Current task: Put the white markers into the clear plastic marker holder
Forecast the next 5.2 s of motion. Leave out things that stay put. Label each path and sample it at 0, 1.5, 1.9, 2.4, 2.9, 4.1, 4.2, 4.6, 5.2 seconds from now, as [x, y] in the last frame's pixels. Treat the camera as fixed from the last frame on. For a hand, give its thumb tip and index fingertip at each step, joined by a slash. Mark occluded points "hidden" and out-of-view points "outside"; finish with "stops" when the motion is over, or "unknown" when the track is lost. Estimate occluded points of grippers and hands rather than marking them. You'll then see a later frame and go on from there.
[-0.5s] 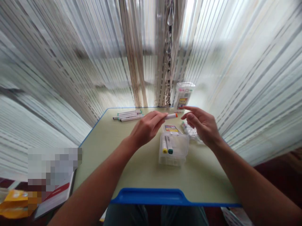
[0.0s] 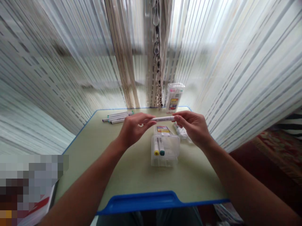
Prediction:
left hand: [156, 123]/[156, 119] [148, 117]/[151, 115] [156, 123]/[153, 120] [148, 116]/[150, 115] [155, 121]/[152, 120] [156, 122]/[153, 120] [156, 122]/[153, 121] [151, 117]/[151, 116] [154, 121]/[152, 121]
right hand: [173, 118]/[172, 117] [179, 113]/[174, 114] [172, 119]/[172, 118] [179, 115]/[174, 113] [171, 122]/[172, 120] [171, 121]/[173, 120] [171, 121]/[173, 121] [176, 115]/[173, 116] [173, 119]/[173, 118]

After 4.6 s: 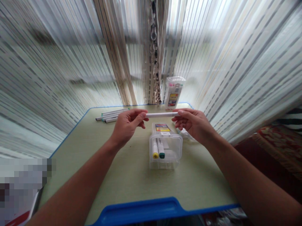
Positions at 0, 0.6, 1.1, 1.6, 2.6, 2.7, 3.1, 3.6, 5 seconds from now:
left hand: [149, 114]/[149, 113] [152, 119]/[150, 118] [152, 118]/[149, 117] [147, 113]/[148, 115] [146, 116]/[148, 114] [145, 115]/[148, 114] [151, 119]/[150, 118] [154, 120]/[151, 119] [147, 117]/[149, 115]
right hand: [177, 112]/[174, 113] [174, 116]/[173, 115] [173, 117]/[174, 117] [178, 113]/[174, 113] [179, 114]/[173, 113] [180, 114]/[174, 113] [174, 116]/[172, 116] [171, 119]/[172, 119] [179, 115]/[174, 113]

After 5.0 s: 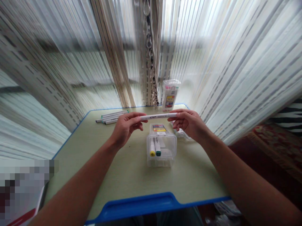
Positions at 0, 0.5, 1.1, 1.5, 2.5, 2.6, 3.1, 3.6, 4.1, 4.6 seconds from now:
white marker with orange ends: [159, 116] [159, 115] [158, 116] [157, 116] [161, 117] [162, 116] [174, 125] [158, 116] [159, 119] [146, 129]
left hand: [144, 118]/[147, 117] [143, 119]/[146, 117] [146, 119]/[146, 115] [147, 119]/[146, 113] [159, 119]/[159, 109] [160, 118]/[159, 108] [173, 132]/[174, 120] [149, 118]/[149, 114] [149, 125]/[146, 122] [145, 122]/[146, 120]
right hand: [175, 116]/[170, 114] [175, 116]/[170, 114] [169, 118]/[169, 115] [166, 121]/[166, 118] [162, 125]/[168, 122] [162, 126]/[166, 121] [164, 124]/[165, 120] [166, 122]/[168, 118] [162, 124]/[167, 117] [143, 140]/[143, 133]

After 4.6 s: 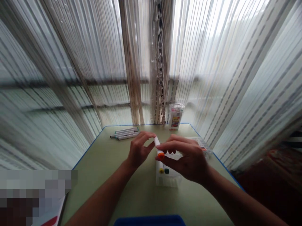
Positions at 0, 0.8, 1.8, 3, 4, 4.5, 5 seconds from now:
white marker with orange ends: [158, 146] [155, 144] [178, 134] [195, 190] [173, 166] stops
left hand: [156, 140]/[157, 139] [153, 141]/[156, 139] [158, 137]/[159, 134] [151, 133]/[156, 137] [156, 138]/[161, 142] stops
right hand: [157, 156]/[157, 150] [156, 153]/[157, 147] [196, 139]/[195, 131] [223, 222]/[211, 210] [179, 173]/[172, 168] [179, 174]/[173, 169] [183, 169]/[174, 169]

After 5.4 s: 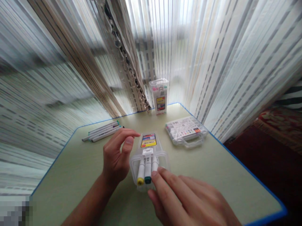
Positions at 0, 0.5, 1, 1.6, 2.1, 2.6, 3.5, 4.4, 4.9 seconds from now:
white marker with dark ends: [107, 134] [107, 134] [107, 134] [109, 134] [133, 128] [142, 125] [145, 126] [145, 121] [146, 124]
left hand: [130, 137]/[140, 139] [132, 137]/[141, 139] [132, 137]/[141, 139] [106, 138]/[109, 134] [127, 133]/[130, 130] [133, 134]/[132, 128] [133, 133]/[131, 133] [120, 128]/[125, 123] [133, 135]/[130, 131]
right hand: [155, 189]/[153, 175] [164, 189]/[152, 173] [156, 194]/[147, 171] [153, 107]/[154, 112] [155, 119]/[155, 121] [151, 123]/[152, 121] [151, 128]/[154, 123] [159, 117]/[155, 115] [152, 124]/[155, 121]

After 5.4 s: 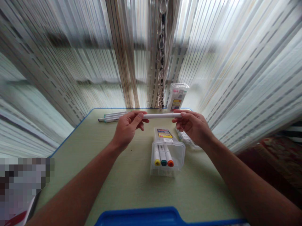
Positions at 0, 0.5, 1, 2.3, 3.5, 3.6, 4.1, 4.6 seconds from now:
left hand: [146, 114]/[148, 114] [153, 122]/[149, 121] [149, 119]/[148, 118] [151, 119]/[149, 119] [151, 119]/[149, 120] [150, 118]/[149, 119] [151, 118]/[149, 122] [154, 123]/[150, 122]
right hand: [180, 114]/[174, 113] [172, 119]/[173, 118] [175, 117]/[174, 117] [175, 117]/[172, 117] [175, 117]/[173, 117] [177, 117]/[173, 116] [174, 118]/[174, 118] [172, 120]/[173, 121]

